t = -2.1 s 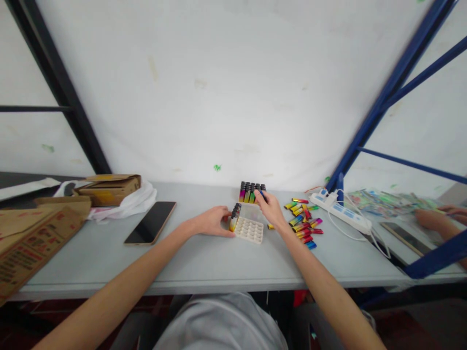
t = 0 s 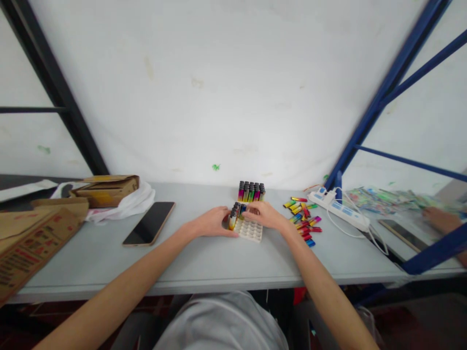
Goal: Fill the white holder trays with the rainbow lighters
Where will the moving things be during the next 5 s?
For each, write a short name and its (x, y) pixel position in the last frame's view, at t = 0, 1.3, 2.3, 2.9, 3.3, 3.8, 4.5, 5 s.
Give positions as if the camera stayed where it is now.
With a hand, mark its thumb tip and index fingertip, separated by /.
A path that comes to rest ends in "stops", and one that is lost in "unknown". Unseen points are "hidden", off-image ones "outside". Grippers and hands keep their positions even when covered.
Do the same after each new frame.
red and gold lighter: hidden (273, 203) hidden (258, 204) (259, 203) (250, 210) (242, 215) (241, 213)
right hand: (244, 213)/(248, 216) (271, 206)/(271, 205) unknown

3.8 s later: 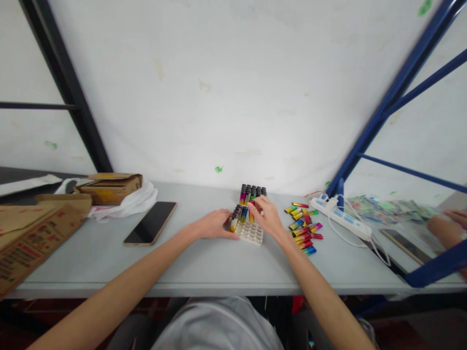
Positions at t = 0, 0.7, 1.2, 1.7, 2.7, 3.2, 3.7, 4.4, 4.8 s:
red and gold lighter: (252, 214) (243, 218) stops
green and gold lighter: hidden hidden hidden hidden (290, 209) (285, 193) (266, 203) (265, 205) (256, 218)
right hand: (249, 204)/(253, 212) (243, 215)/(243, 211) (252, 206)/(250, 202) unknown

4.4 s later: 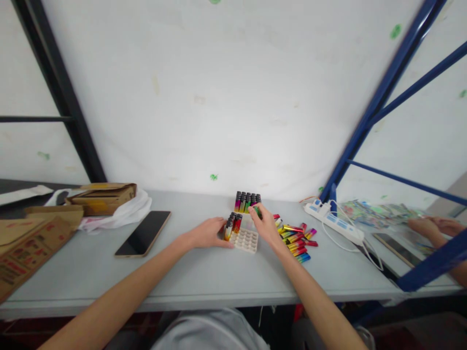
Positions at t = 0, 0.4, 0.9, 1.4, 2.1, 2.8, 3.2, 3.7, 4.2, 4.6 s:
green and gold lighter: (259, 212) (251, 226) (237, 228) stops
red and gold lighter: hidden hidden hidden hidden (274, 205) (259, 216) (259, 217) (259, 217) (256, 215) (243, 231)
right hand: (251, 209)/(252, 215) (244, 219)/(246, 222) (238, 226)/(243, 231) (245, 219)/(249, 226) (270, 207)/(271, 206) (257, 204)/(253, 211) (249, 214)/(258, 227) (250, 213)/(258, 226) (248, 215)/(248, 219) (239, 226)/(242, 228)

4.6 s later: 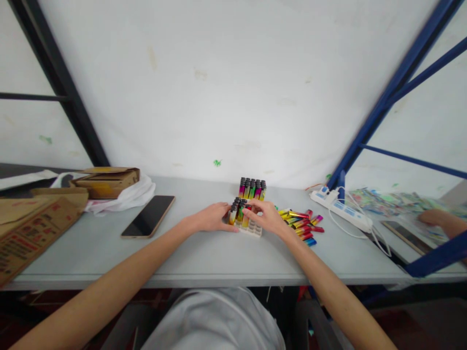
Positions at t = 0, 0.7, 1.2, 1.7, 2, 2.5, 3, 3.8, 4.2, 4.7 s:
green and gold lighter: (273, 212) (273, 212) (273, 212) (265, 205) (265, 199) (262, 201) (264, 202) (263, 203) (249, 221) (240, 218)
right hand: (244, 210)/(246, 213) (238, 217)/(241, 207) (272, 206)/(275, 203) (261, 209)/(260, 198) (261, 200)/(263, 189) (254, 198)/(258, 206) (255, 201)/(262, 210) (253, 201)/(255, 207) (244, 216)/(255, 223) (236, 223)/(243, 223)

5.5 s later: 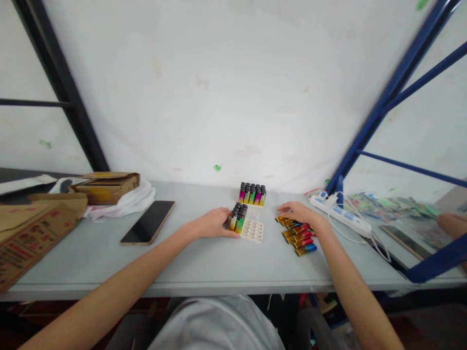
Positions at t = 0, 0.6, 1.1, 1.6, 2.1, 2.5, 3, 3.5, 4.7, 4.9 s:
silver and gold lighter: (283, 212) (275, 197) (267, 201) (264, 207) (262, 208) (261, 205) (250, 213) stops
right hand: (280, 216)/(277, 213) (274, 200)/(273, 199) (266, 192)/(261, 197) (262, 197)/(266, 212) (259, 199)/(263, 214) (262, 194)/(254, 207) (250, 211)/(251, 206) (256, 213)/(254, 209) (269, 195)/(273, 202) (263, 192)/(265, 204)

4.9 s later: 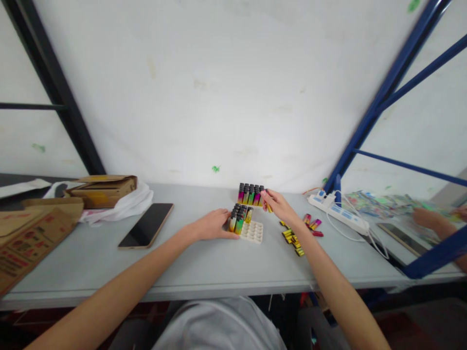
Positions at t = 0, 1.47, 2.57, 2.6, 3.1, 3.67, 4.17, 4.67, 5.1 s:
red and gold lighter: (267, 202) (261, 207) (249, 219) stops
silver and gold lighter: hidden (289, 220) (289, 220) (289, 220) (289, 220) (280, 215) (271, 202) (260, 202) (264, 206)
right hand: (262, 192)/(264, 204) (264, 196)/(254, 208) (247, 217)/(251, 218) (247, 217)/(251, 219) (285, 205)/(284, 208) (287, 219)/(287, 216) (271, 195)/(270, 193) (254, 197)/(258, 208) (256, 202)/(263, 213)

